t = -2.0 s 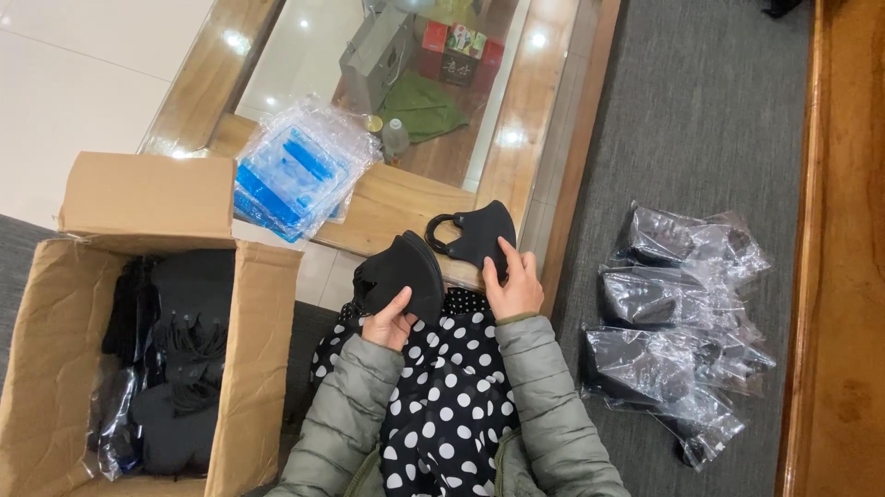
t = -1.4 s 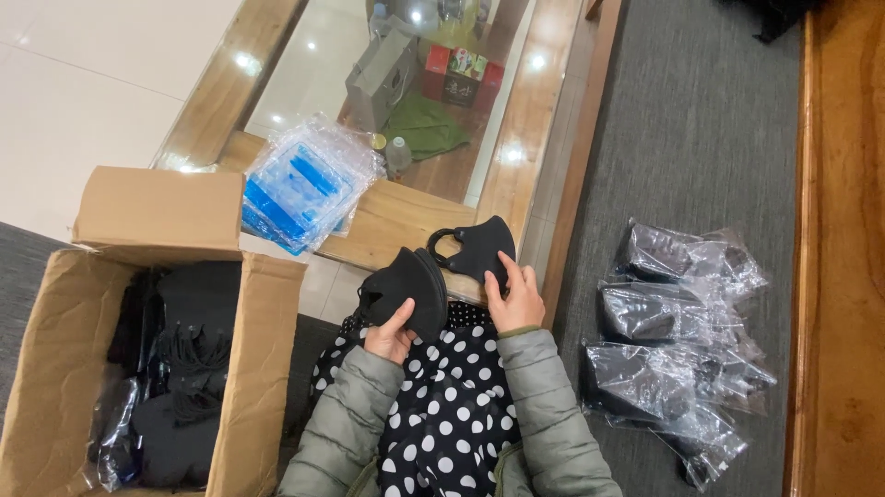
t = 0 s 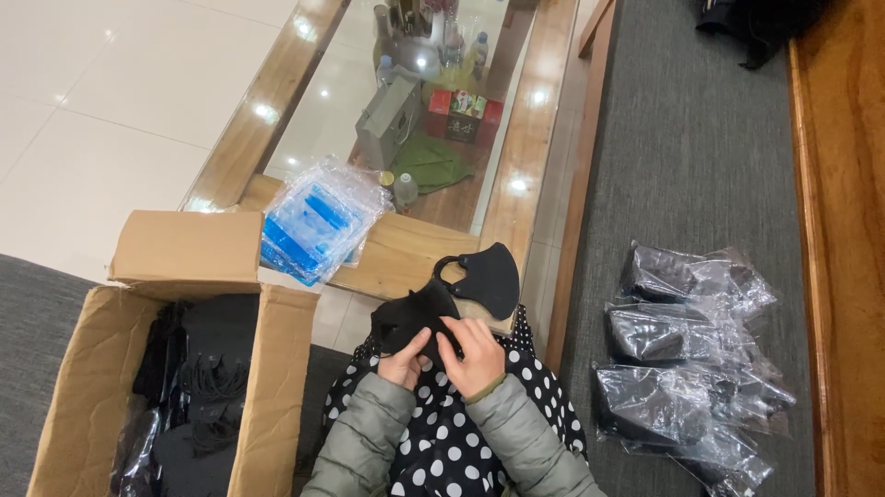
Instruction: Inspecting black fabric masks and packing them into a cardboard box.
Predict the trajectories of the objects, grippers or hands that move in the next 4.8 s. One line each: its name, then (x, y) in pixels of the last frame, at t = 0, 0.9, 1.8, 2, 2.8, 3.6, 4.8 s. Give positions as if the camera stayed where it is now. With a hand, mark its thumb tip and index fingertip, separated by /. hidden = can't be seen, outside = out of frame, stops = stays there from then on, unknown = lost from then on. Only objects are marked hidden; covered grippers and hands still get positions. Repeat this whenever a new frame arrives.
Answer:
black fabric mask: (419, 312) (485, 274) (484, 275) (483, 275) (486, 274) (486, 274) hidden
black fabric mask: hidden hidden hidden hidden hidden (429, 321) (479, 273)
left hand: (433, 332)/(420, 317) (416, 330)/(405, 310) (420, 332)/(408, 312) (419, 331)/(408, 310) (446, 339)/(430, 317) (447, 330)/(432, 327) (413, 326)/(407, 313)
right hand: (438, 334)/(439, 321) (502, 296)/(507, 292) (501, 296)/(520, 279) (501, 296)/(522, 276) (455, 310)/(463, 283) (440, 327)/(446, 312) (498, 288)/(505, 285)

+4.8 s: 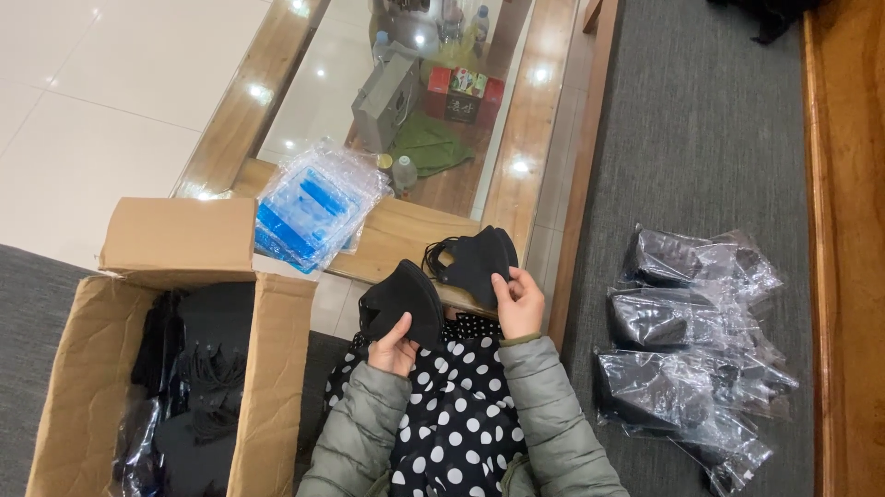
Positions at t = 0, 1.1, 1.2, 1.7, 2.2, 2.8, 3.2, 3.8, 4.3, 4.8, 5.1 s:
stack of black fabric masks: (405, 302) (411, 307) (411, 307) (421, 314) (423, 321) (420, 322) (412, 315) (405, 301) (407, 303) stops
black fabric mask: hidden hidden hidden hidden hidden (426, 313) (417, 302) (478, 262) stops
left hand: (410, 315)/(404, 302) (414, 318)/(405, 301) (415, 317)/(406, 300) (431, 321)/(420, 302) (447, 328)/(430, 327) (441, 321)/(429, 316) (431, 324)/(418, 305) (411, 320)/(401, 302) stops
right hand: (497, 276)/(504, 272) (486, 283)/(499, 266) (486, 282)/(499, 266) (487, 285)/(493, 268) (448, 302)/(449, 280) (437, 312)/(438, 302) (439, 315)/(440, 306) (495, 280)/(499, 275) (497, 281)/(518, 263) (487, 283)/(501, 265) (487, 282)/(500, 266)

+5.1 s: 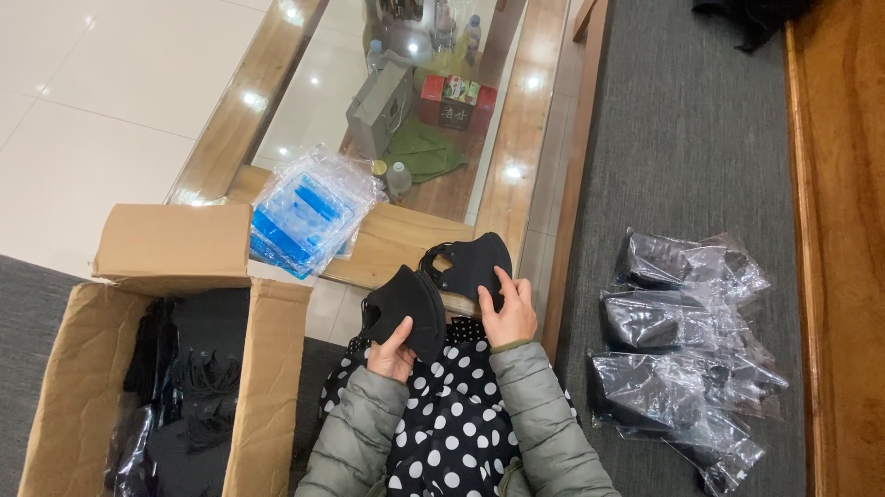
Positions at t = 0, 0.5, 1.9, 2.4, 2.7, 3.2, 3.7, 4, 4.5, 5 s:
stack of black fabric masks: (408, 312) (420, 321) (408, 323) (407, 319) (403, 317) (396, 308) (400, 310) (402, 311) (406, 314) (419, 326)
black fabric mask: hidden hidden (414, 310) (412, 302) (439, 286) (471, 268) stops
left hand: (411, 321)/(402, 305) (432, 328)/(416, 308) (428, 327)/(414, 310) (424, 328)/(410, 309) (417, 325)/(402, 305) (403, 323)/(393, 307) (406, 327)/(396, 310) (406, 323)/(397, 307) (411, 321)/(401, 303) (443, 331)/(428, 316)
right hand: (482, 287)/(495, 271) (451, 299)/(458, 277) (431, 320)/(432, 313) (439, 324)/(430, 319) (467, 304)/(473, 293) (499, 291)/(507, 276) (479, 295)/(491, 276) (479, 296)/(491, 277) (483, 295)/(493, 277) (441, 311)/(448, 284)

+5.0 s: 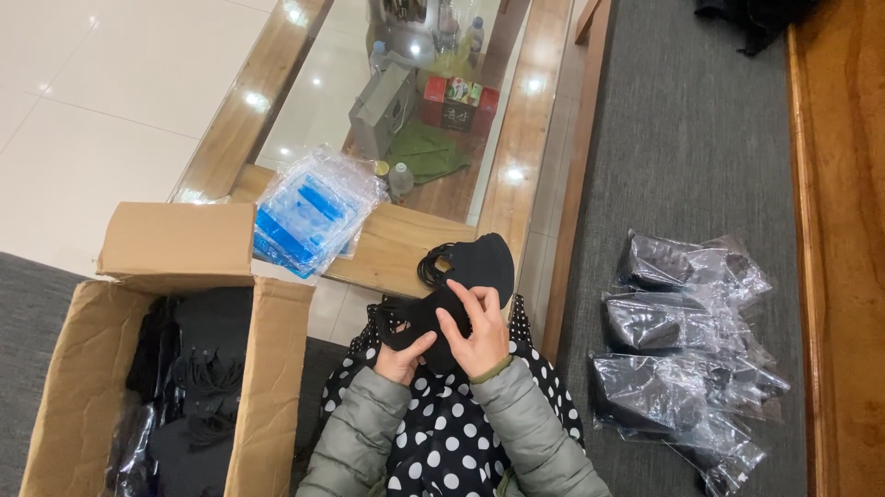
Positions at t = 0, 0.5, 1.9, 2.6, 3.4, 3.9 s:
stack of black fabric masks: (420, 324) (419, 328) (401, 308) (406, 311) (416, 317) (420, 325)
black fabric mask: hidden (424, 322) (472, 268) (476, 267) (482, 261) (482, 261)
left hand: (445, 329)/(430, 314) (448, 335)/(432, 331) (408, 317)/(397, 303) (412, 324)/(401, 303) (424, 327)/(408, 304) (442, 335)/(428, 324)
right hand: (443, 309)/(450, 283) (442, 309)/(441, 306) (491, 288)/(498, 281) (487, 290)/(494, 271) (468, 297)/(468, 283) (446, 309)/(446, 292)

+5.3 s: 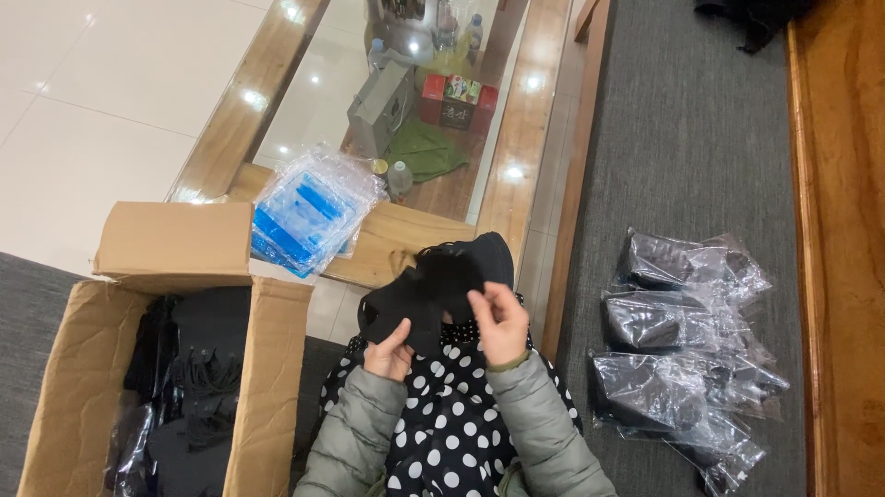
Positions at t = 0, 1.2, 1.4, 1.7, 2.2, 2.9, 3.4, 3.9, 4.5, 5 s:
stack of black fabric masks: (401, 312) (403, 308) (404, 309) (406, 311) (412, 314) (418, 324) (416, 325) (407, 317) (401, 307) (403, 308)
black fabric mask: (447, 283) (472, 265) (476, 266) (476, 266) (478, 265) (478, 265) (478, 265) (478, 265) hidden hidden
black fabric mask: hidden hidden hidden hidden hidden hidden (422, 317) (411, 304) (464, 267) (476, 265)
left hand: (409, 320)/(397, 303) (409, 321)/(399, 304) (411, 321)/(401, 302) (411, 320)/(401, 303) (416, 321)/(405, 302) (439, 332)/(425, 315) (433, 328)/(420, 317) (425, 328)/(408, 306) (406, 317)/(393, 300) (409, 318)/(394, 300)
right hand: (472, 295)/(477, 289) (485, 287)/(504, 262) (484, 286)/(494, 267) (484, 287)/(493, 268) (479, 292)/(481, 275) (443, 308)/(446, 287) (436, 315)/(441, 307) (438, 323)/(436, 313) (484, 289)/(491, 279) (494, 285)/(512, 264)

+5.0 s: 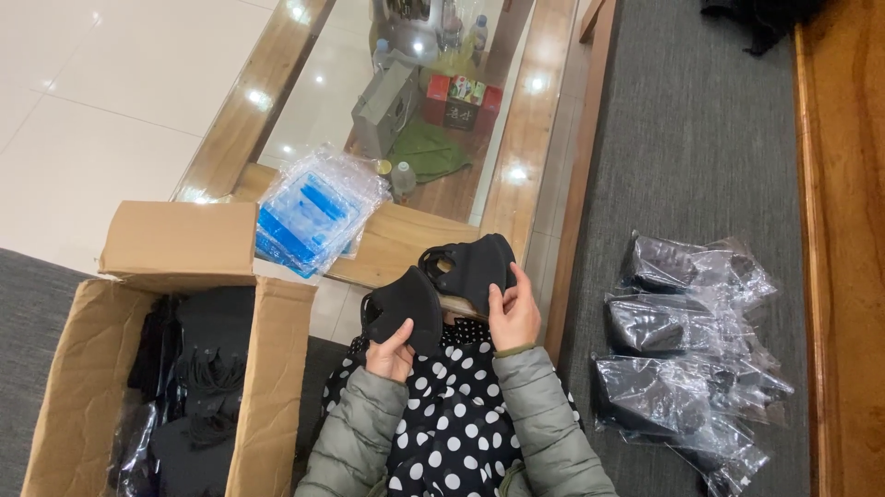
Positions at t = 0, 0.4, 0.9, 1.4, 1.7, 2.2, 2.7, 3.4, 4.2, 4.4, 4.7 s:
stack of black fabric masks: (405, 309) (404, 311) (406, 316) (410, 318) (422, 324) (418, 331) (412, 327) (408, 323) stops
black fabric mask: hidden hidden hidden hidden hidden hidden (416, 319) (417, 311) (480, 272) stops
left hand: (411, 320)/(396, 301) (410, 323)/(399, 305) (412, 326)/(400, 307) (413, 325)/(403, 306) (428, 332)/(413, 308) (443, 333)/(424, 310) (430, 327)/(416, 310) (432, 336)/(415, 311) (411, 325)/(398, 304) (420, 327)/(405, 304) (419, 329)/(402, 306)
right hand: (497, 288)/(514, 267) (484, 288)/(498, 270) (484, 291)/(498, 271) (485, 292)/(498, 273) (484, 293)/(496, 272) (441, 304)/(442, 288) (429, 324)/(434, 314) (443, 327)/(443, 318) (499, 290)/(509, 278) (498, 291)/(510, 273) (494, 292)/(508, 270)

